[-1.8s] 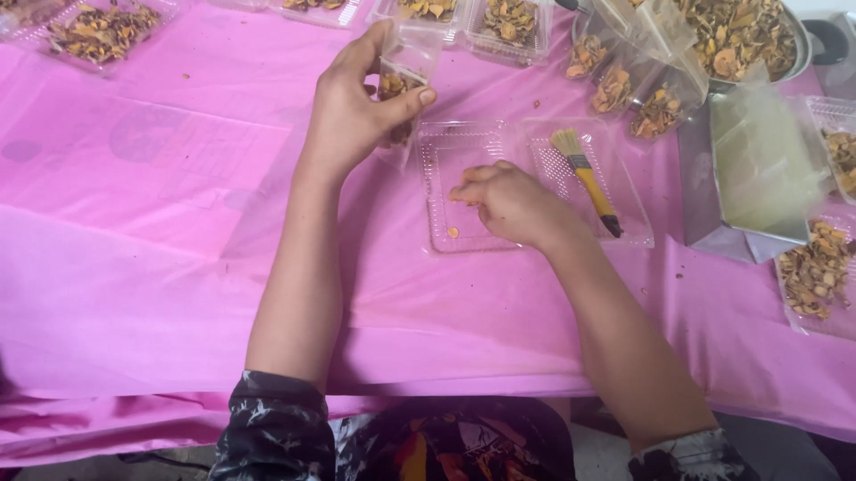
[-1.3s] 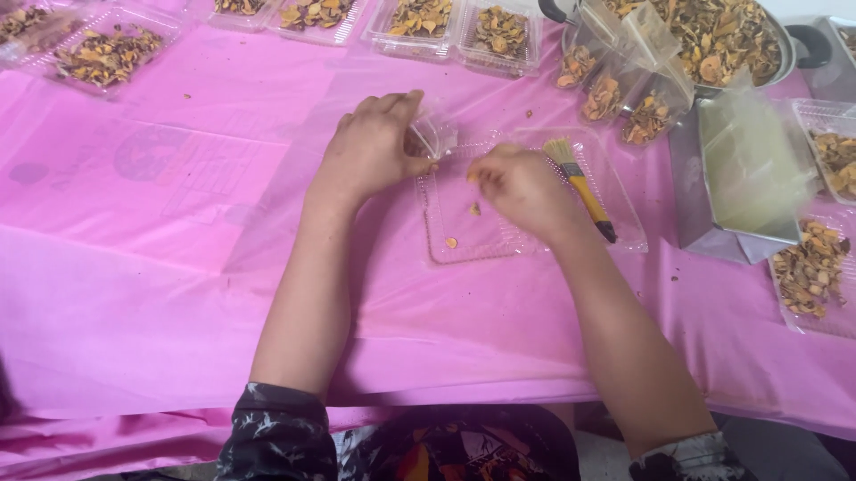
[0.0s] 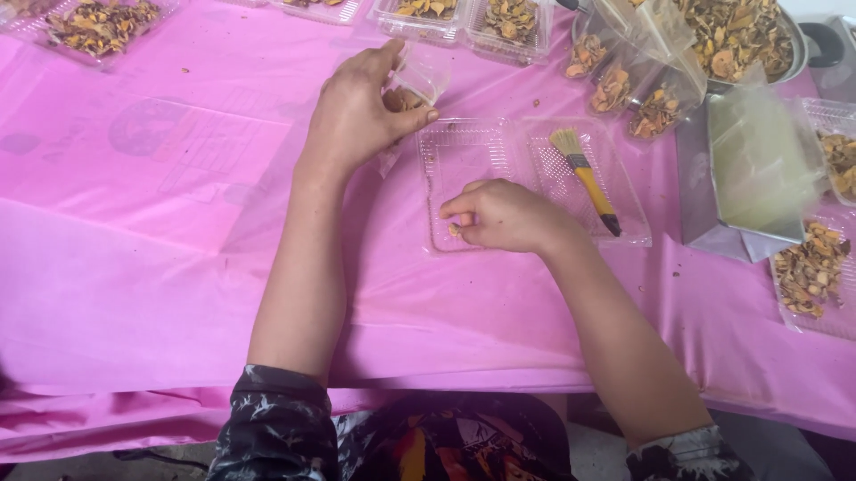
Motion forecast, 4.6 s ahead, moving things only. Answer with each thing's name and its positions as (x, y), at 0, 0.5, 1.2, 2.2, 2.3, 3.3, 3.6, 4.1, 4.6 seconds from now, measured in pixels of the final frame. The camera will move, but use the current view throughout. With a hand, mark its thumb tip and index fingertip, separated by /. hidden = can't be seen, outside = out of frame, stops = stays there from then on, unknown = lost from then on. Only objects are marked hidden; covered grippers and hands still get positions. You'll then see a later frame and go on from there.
small clear plastic bag of dried slices: (408, 102) (423, 114) (399, 101) (480, 121) (485, 126) (505, 200) (512, 224) (495, 171) (507, 189)
left hand: (431, 117)/(400, 42) (436, 134)/(421, 58) (409, 117)/(397, 52) (508, 149)/(479, 58) (510, 149)/(481, 59) (478, 92)/(468, 45) (507, 134)/(534, 132) (498, 116)/(506, 116) (508, 139)/(516, 140)
right hand: (467, 233)/(440, 217) (475, 236)/(475, 234) (433, 143)/(419, 139) (469, 89)/(508, 76) (473, 97)/(516, 82) (763, 214)/(768, 263) (547, 168)/(542, 161) (538, 123)/(526, 121) (505, 148)/(503, 140)

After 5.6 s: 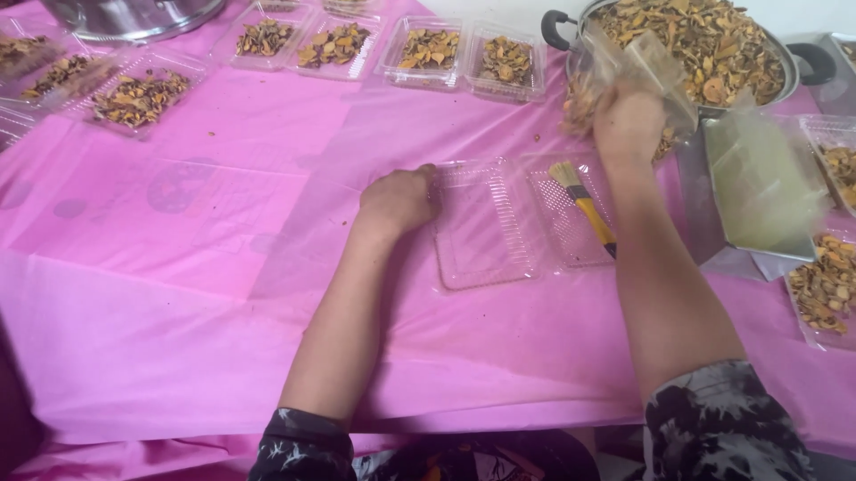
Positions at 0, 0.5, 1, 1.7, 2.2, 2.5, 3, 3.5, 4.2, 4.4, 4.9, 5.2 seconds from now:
empty clear plastic clamshell container: (528, 220) (494, 214) (478, 217) (457, 212) (413, 222) (332, 130) (236, 154) (247, 157) (242, 167) (248, 167) (363, 188) (366, 184)
yellow-handled paintbrush: (584, 204) (584, 204) (584, 204) (511, 216) (556, 39) (490, 72) (496, 78) (550, 256) (596, 186) (578, 206) (595, 207) (593, 207)
clear clamshell container of dried slices: (465, 56) (465, 56) (465, 56) (465, 56) (465, 56) (465, 56) (468, 60) (493, 189) (533, 220) stops
left hand: (424, 202)/(427, 183) (402, 177)/(386, 167) (369, 188)/(372, 169) (438, 172)/(430, 133) (421, 276)/(423, 275) (289, 231)/(306, 201) (300, 155)/(294, 144) (394, 161)/(385, 146) (332, 144)/(319, 122) (312, 178)/(310, 157) (382, 252)/(387, 238) (382, 229)/(360, 229)
right hand: (612, 85)/(611, 109) (800, 97)/(819, 85) (744, 168)/(771, 144) (479, 242)/(501, 226) (570, 82)/(555, 88) (498, 105)/(504, 93) (508, 106)/(514, 98) (561, 265)/(566, 259) (594, 227)/(587, 206) (589, 234)/(576, 218) (598, 228)/(588, 216) (600, 227)/(588, 219)

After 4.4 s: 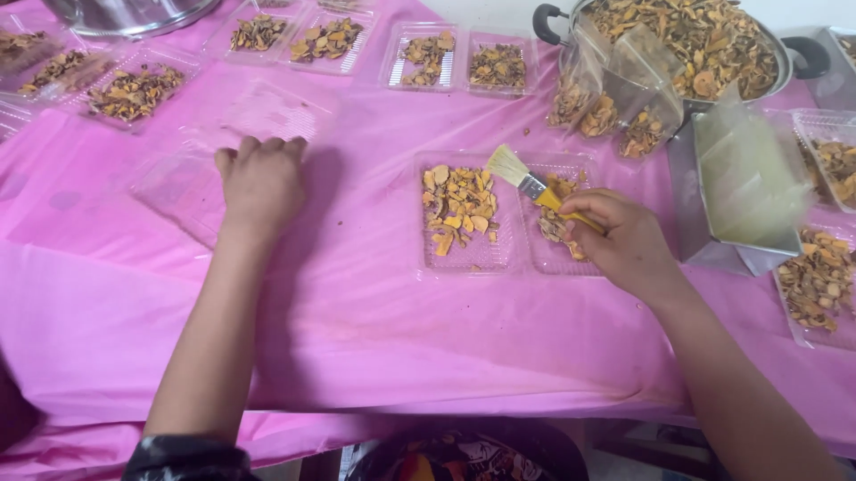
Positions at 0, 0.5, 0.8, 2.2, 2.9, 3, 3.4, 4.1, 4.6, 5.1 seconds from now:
empty clear plastic clamshell container: (234, 160) (346, 181) (348, 177) (327, 170) stops
yellow-handled paintbrush: (547, 196) (563, 194) (561, 195) (593, 164) (584, 179) (587, 175) (582, 180) (591, 181) (596, 208) (599, 162)
left hand: (300, 171)/(298, 150) (367, 245)/(371, 230) (364, 221)/(343, 221) (216, 191)/(229, 145) (457, 406)/(457, 407) (473, 404)/(471, 401) unknown
right hand: (574, 227)/(561, 211) (584, 221)/(574, 209) (585, 220)/(573, 212) (621, 212)/(624, 193) (634, 194)/(647, 180) (637, 192)/(650, 178) (631, 188)/(642, 172) (625, 192)/(635, 176) (644, 187)/(671, 180) (642, 135)/(671, 116)

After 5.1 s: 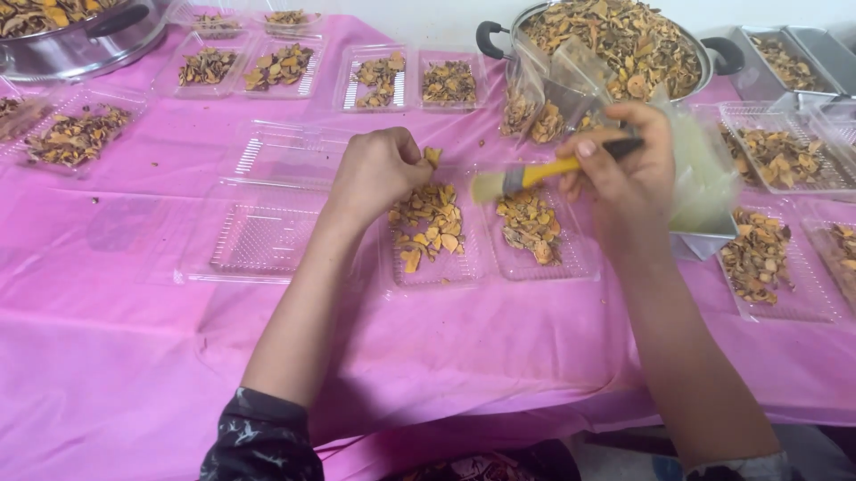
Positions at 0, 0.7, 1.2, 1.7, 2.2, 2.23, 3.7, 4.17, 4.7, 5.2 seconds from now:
yellow-handled paintbrush: (542, 171) (475, 183) (498, 154) (477, 160) (512, 148) (510, 144) (496, 197) (496, 152) stops
curved dried orange slice: (431, 156) (414, 161) (392, 146) (387, 131) (310, 244) stops
dried orange slice: hidden hidden hidden hidden hidden hidden (440, 178) (420, 151) (412, 141) (372, 181)
left hand: (429, 174)/(416, 166) (407, 161)/(421, 144) (395, 151)/(402, 120) (387, 142)/(394, 112) (273, 206)/(287, 184) (263, 204)/(275, 180) (429, 177)/(433, 180) (410, 156)/(421, 155) (406, 135)/(421, 141) (358, 193)/(366, 191)
right hand: (581, 142)/(605, 122) (495, 165)/(494, 164) (555, 150)/(556, 143) (517, 152)/(526, 148) (547, 132)/(554, 126) (545, 133)/(553, 126) (531, 144)/(535, 126) (544, 152)/(548, 139) (562, 153)/(566, 150) (545, 138)/(551, 134)

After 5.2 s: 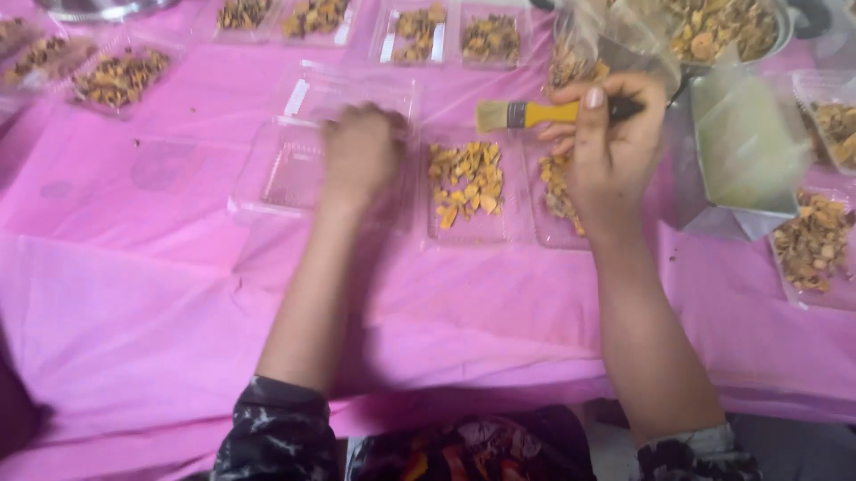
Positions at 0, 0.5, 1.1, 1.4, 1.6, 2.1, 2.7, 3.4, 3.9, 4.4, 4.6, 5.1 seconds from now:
yellow-handled paintbrush: (544, 114) (540, 129) (520, 124) (563, 120) (511, 166) (538, 144) (534, 145) (517, 159) (517, 159) (545, 142) (537, 152) (519, 148)
dried orange slice: (405, 140) (365, 177) stops
dried orange slice: hidden hidden (461, 149) (464, 118) (412, 90) (357, 180) (357, 180) (357, 180) hidden hidden hidden hidden
dried orange slice: hidden hidden hidden hidden hidden hidden (464, 152) (458, 148) (442, 112) (339, 178) stops
left hand: (389, 156)/(397, 155) (449, 138)/(452, 141) (456, 158)/(462, 149) (461, 125)/(466, 117) (415, 106)/(417, 88) (455, 178)/(449, 171) (459, 156)/(462, 149) (457, 157)/(462, 144) (432, 118)/(448, 100) (445, 184)/(438, 174) (446, 186)/(437, 185) (451, 152)/(454, 153)
right hand: (592, 98)/(598, 95) (590, 110)/(590, 109) (566, 138)/(567, 134) (616, 129)/(587, 123) (561, 125)/(562, 134) (583, 116)/(581, 117) (570, 121)/(569, 123) (552, 131)/(550, 132) (602, 123)/(579, 129) (611, 108)/(588, 115) (587, 112)/(572, 122) (579, 112)/(568, 117)

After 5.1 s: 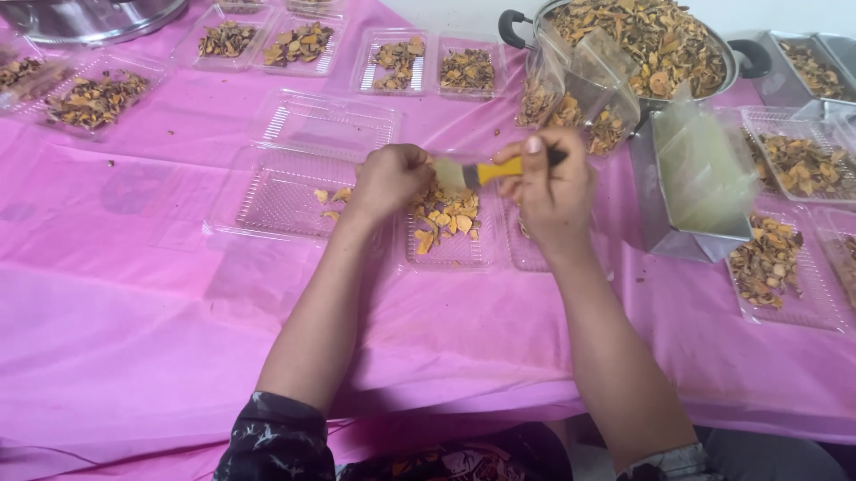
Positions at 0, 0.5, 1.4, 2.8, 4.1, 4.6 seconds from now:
yellow-handled paintbrush: (495, 170) (501, 156) (514, 144) (504, 156) (485, 187) (483, 174)
dried orange slice: hidden hidden hidden hidden (426, 153) (393, 126)
left hand: (431, 173)/(434, 173) (435, 167)/(443, 166) (417, 137)/(427, 137) (421, 167)/(426, 162) (421, 153)/(428, 151) (391, 134)/(393, 134)
right hand: (550, 136)/(541, 141) (563, 137)/(551, 141) (577, 141)/(553, 145) (526, 145)/(539, 151) (507, 164)/(519, 166) (511, 168)/(525, 167)

